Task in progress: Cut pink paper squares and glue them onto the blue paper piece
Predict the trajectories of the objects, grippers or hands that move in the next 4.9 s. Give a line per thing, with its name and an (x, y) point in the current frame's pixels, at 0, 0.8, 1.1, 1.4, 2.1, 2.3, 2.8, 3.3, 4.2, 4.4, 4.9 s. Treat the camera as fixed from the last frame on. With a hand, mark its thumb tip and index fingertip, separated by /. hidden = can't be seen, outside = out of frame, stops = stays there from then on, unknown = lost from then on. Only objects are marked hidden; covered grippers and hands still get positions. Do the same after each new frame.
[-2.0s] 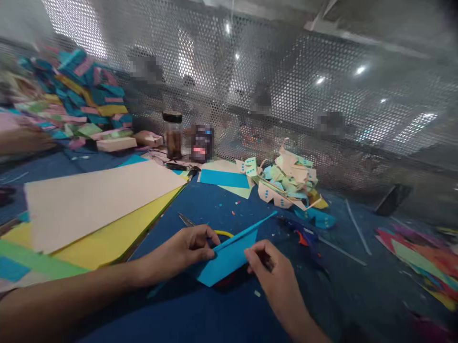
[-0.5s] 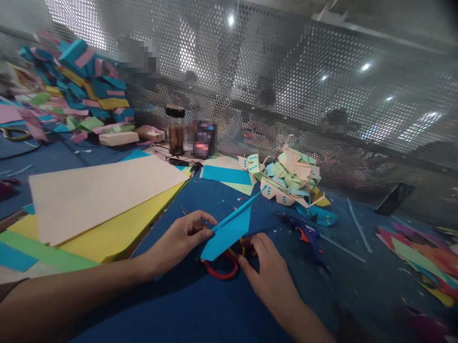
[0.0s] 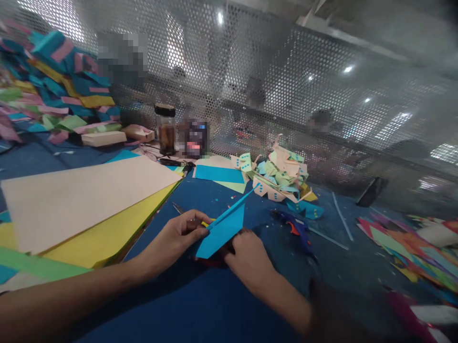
folded blue paper piece: (225, 229) (225, 245) (222, 240) (225, 250) (230, 246) (226, 239) (225, 253) stops
red and yellow handled scissors: (203, 227) (210, 207) stops
left hand: (212, 227)/(211, 225) (215, 239)/(215, 239) (213, 235)/(213, 235) (215, 243)/(214, 244) (214, 242)/(213, 244) (215, 234)/(212, 236) (211, 244)/(211, 248) (214, 245)/(212, 244) (204, 260)/(219, 268) (206, 261)/(219, 268) (211, 261)/(216, 268)
right hand: (221, 242)/(220, 239) (254, 236)/(253, 242) (241, 251)/(238, 255) (265, 232)/(262, 230) (263, 243)/(257, 240) (264, 243)/(258, 239) (245, 256)/(240, 254) (231, 271)/(226, 263) (228, 271)/(225, 273) (227, 270)/(226, 273) (230, 265)/(230, 271)

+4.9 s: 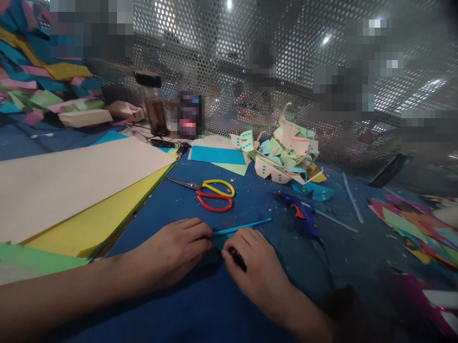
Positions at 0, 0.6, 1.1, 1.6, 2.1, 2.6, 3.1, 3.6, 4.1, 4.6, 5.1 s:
right hand: (227, 251)/(227, 257) (226, 250)/(227, 257) (226, 250)/(229, 257) (229, 249)/(231, 256) (229, 250)/(231, 256) (230, 250)/(231, 256) (230, 258)/(218, 254) (233, 258)/(219, 255) (236, 261)/(227, 268) (238, 261)/(225, 260) (237, 260)/(223, 258)

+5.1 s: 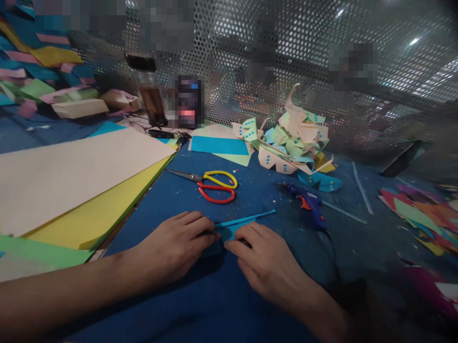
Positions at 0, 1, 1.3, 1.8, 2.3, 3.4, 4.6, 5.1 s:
left hand: (205, 240)/(219, 242) (204, 239)/(222, 236) (206, 240)/(221, 236) (207, 239)/(221, 236) (205, 240)/(220, 239) (213, 249)/(217, 244) (206, 243)/(207, 252) (209, 243)/(211, 248)
right hand: (240, 252)/(226, 250) (237, 250)/(224, 245) (237, 251)/(224, 245) (237, 251)/(225, 248) (239, 253)/(234, 260) (242, 234)/(238, 233) (234, 245)/(224, 243) (229, 251)/(221, 248)

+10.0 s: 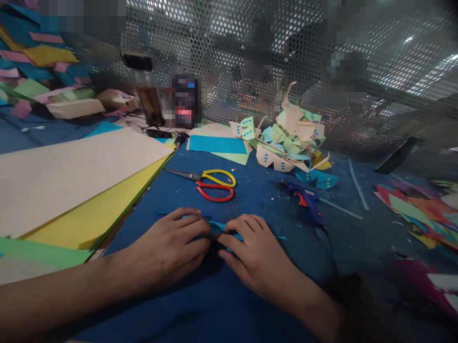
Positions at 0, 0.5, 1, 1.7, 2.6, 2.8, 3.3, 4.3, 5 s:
left hand: (207, 245)/(207, 252) (205, 253)/(205, 256) (206, 255)/(205, 260) (206, 258)/(200, 263) (208, 258)/(211, 259) (209, 259)/(210, 260) (208, 260)/(209, 263) (206, 256)/(202, 262) (207, 254)/(212, 253)

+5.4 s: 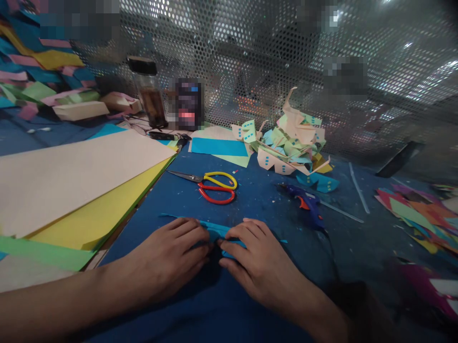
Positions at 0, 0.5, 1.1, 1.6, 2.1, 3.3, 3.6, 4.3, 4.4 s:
right hand: (222, 261)/(217, 248) (224, 265)/(221, 259) (223, 269)/(223, 265) (224, 259)/(219, 244) (221, 263)/(218, 239) (222, 270)/(221, 259) (220, 276)/(222, 264) (242, 232)/(237, 233) (242, 231)/(238, 233)

